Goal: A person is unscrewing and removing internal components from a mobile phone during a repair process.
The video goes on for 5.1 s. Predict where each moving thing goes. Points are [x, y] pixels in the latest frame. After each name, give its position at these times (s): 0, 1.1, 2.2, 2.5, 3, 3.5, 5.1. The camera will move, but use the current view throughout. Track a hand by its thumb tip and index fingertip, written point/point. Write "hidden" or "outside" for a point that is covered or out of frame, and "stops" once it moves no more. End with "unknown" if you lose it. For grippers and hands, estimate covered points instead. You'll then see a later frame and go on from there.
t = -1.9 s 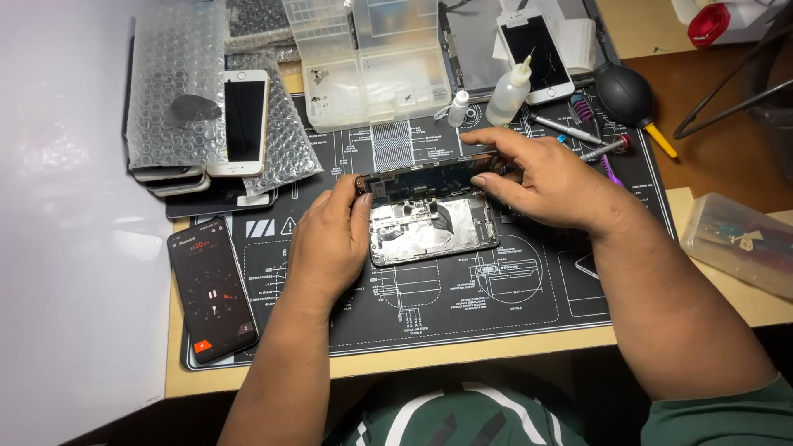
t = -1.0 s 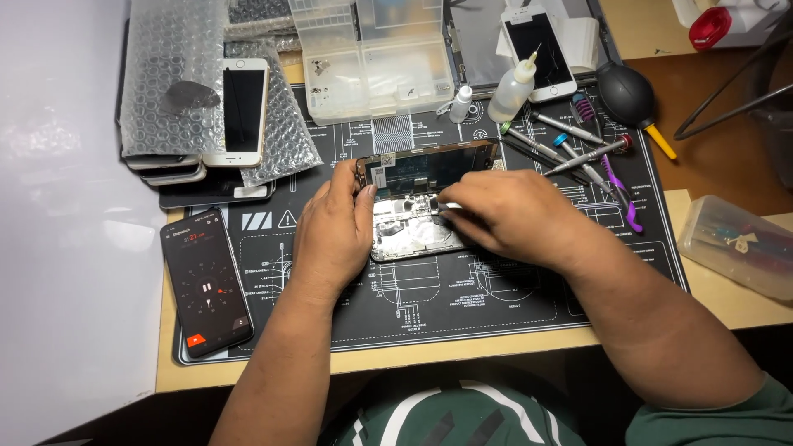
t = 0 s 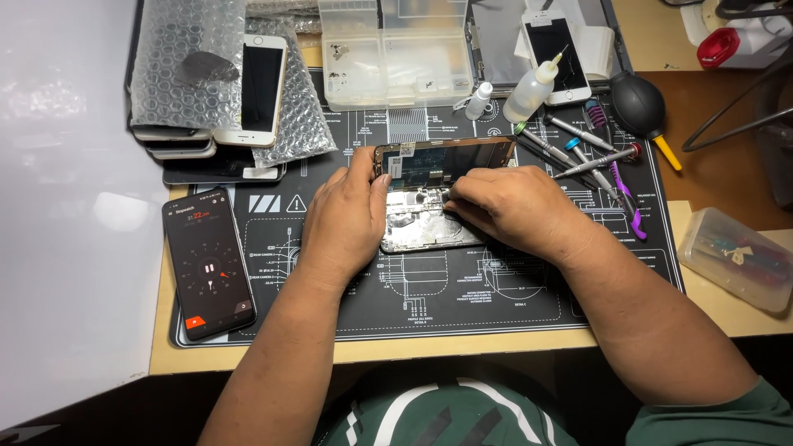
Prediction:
phone display panel with blue backing: [444, 162] [444, 160] [447, 161] [449, 160] [445, 158] [445, 155] [391, 139]
left hand: [380, 178]/[380, 168] [380, 179]/[381, 166] [379, 180]/[381, 164] [380, 180]/[380, 163] [379, 179]/[381, 164] [379, 180]/[381, 164] [336, 150]/[332, 134]
right hand: [456, 202]/[458, 202] [463, 197]/[451, 186] [436, 208]/[435, 204] [429, 211]/[426, 203] [420, 200]/[417, 196] [424, 203]/[418, 201] unknown

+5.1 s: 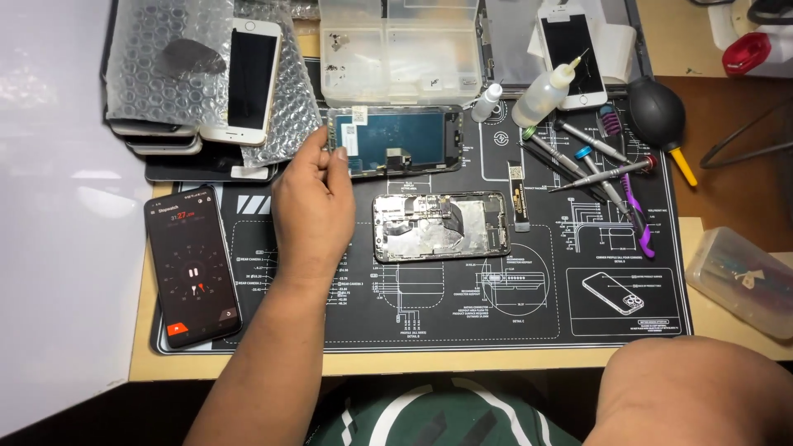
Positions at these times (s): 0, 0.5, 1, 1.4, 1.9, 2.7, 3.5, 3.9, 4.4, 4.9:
opened phone body with exposed internals: [440, 227] [440, 227] [441, 223] [439, 224] [422, 223] [437, 225] [425, 228] [424, 232] [432, 228] [433, 228]
small narrow black and silver phone component: [518, 196] [518, 196] [518, 196] [518, 196] hidden hidden [521, 195] [527, 178] [531, 196] [531, 196]
left hand: [335, 153]/[332, 134] [358, 175]/[339, 134] [427, 242]/[413, 185] [429, 273]/[418, 189] [414, 264]/[408, 189] [425, 270]/[422, 194] [413, 268]/[412, 195] [414, 279]/[410, 176] [423, 282]/[418, 177] [417, 280]/[407, 163]

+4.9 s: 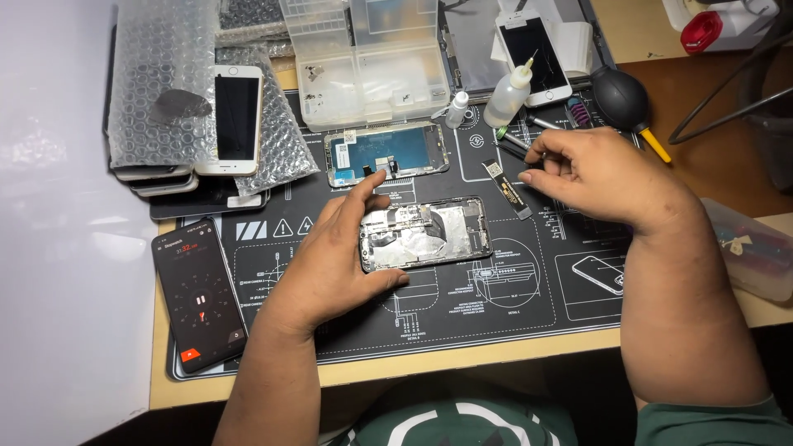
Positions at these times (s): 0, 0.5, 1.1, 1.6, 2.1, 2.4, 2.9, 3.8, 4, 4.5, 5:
opened phone body with exposed internals: [425, 233] [426, 231] [428, 234] [427, 237] [417, 239] [423, 246] [424, 253] [424, 251] [428, 250] stops
left hand: [408, 282]/[384, 172] [407, 276]/[387, 173] [405, 273]/[390, 183] [406, 279]/[392, 189] [393, 283]/[382, 195] [397, 285]/[395, 205] [393, 298]/[399, 220] [398, 295]/[395, 208] [404, 290]/[394, 202] [402, 283]/[391, 192] [401, 284]/[393, 192]
right hand: [527, 181]/[534, 173] [515, 188]/[514, 174] [547, 154]/[544, 152] [530, 152]/[527, 144] [562, 149]/[592, 165] [561, 153]/[562, 155] [439, 175]/[436, 158] [541, 136]/[536, 132] [563, 135]/[558, 132] [588, 136]/[583, 144] [611, 152]/[582, 159]

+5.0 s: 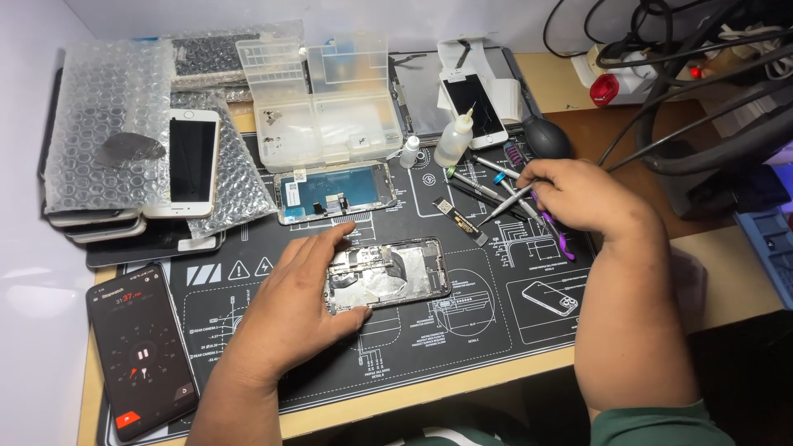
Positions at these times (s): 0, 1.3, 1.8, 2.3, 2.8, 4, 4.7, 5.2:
opened phone body with exposed internals: [388, 274] [371, 272] [372, 272] [371, 272] [371, 273] [375, 274] stops
silver screwdriver with red cap: [511, 201] [358, 217] [338, 221] [333, 232] [329, 230] [348, 223] [348, 228] [329, 215]
left hand: [363, 314]/[352, 224] [360, 310]/[341, 222] [360, 310]/[343, 220] [362, 310]/[343, 220] [373, 315]/[344, 228] [381, 315]/[353, 248] stops
right hand: [544, 185]/[521, 191] [399, 230]/[406, 171] [395, 231]/[398, 177] [392, 238]/[377, 194] [401, 230]/[389, 175] [401, 233]/[406, 170] [395, 237]/[394, 180] [420, 212]/[434, 156]

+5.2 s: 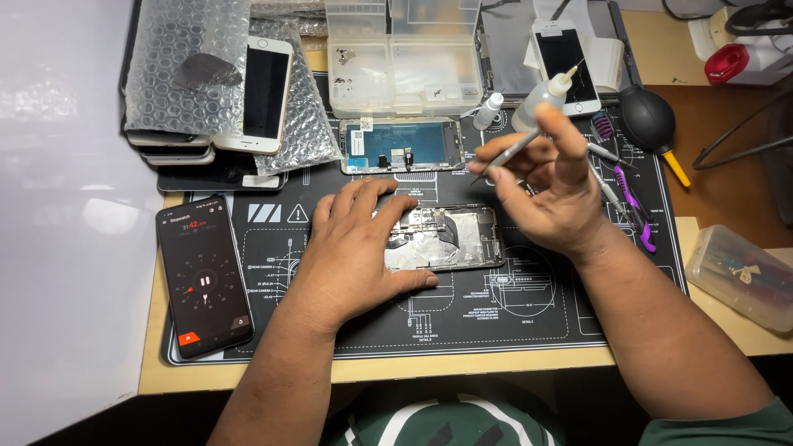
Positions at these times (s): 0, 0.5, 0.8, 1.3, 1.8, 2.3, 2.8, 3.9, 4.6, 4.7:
silver screwdriver with red cap: [506, 156] [502, 118] [498, 117] [493, 125] [456, 143] [484, 121] [559, 134] [532, 155] [482, 178] [481, 179]
left hand: [436, 283]/[414, 207] [437, 284]/[413, 205] [437, 284]/[414, 205] [439, 284]/[413, 204] [438, 281]/[410, 203] [436, 282]/[410, 207] [438, 280]/[414, 207] [418, 281]/[406, 192] [427, 280]/[418, 180] [424, 282]/[417, 180]
right hand: [497, 180]/[536, 116] [482, 156]/[473, 127] [478, 160]/[467, 121] [510, 162]/[480, 145] [469, 169]/[445, 154] [499, 153]/[467, 134] [544, 149]/[568, 106] [519, 169]/[511, 154] [468, 200]/[501, 129] [467, 201]/[498, 132]

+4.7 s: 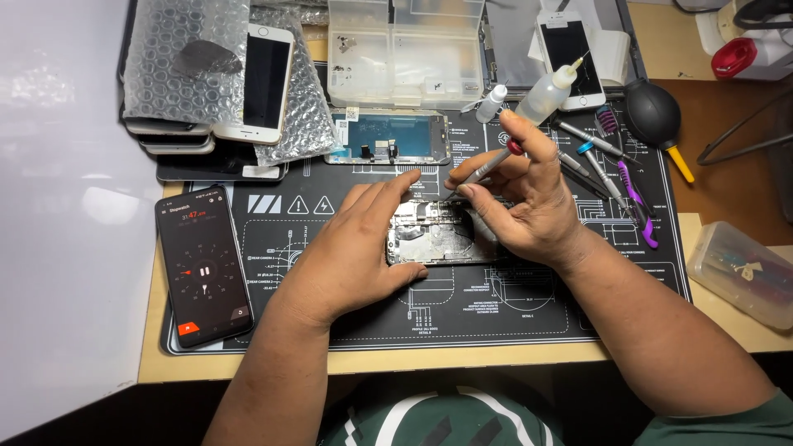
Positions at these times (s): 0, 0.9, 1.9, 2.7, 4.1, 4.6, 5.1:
silver screwdriver with red cap: [483, 171] [450, 180] [452, 181] [485, 160] [460, 157] stops
left hand: [424, 275]/[418, 172] [423, 271]/[417, 170] [426, 278]/[400, 201] stops
right hand: [469, 193]/[501, 123] [449, 194]/[446, 149] [446, 198]/[449, 147] [474, 185]/[517, 100] [448, 188]/[431, 170] stops

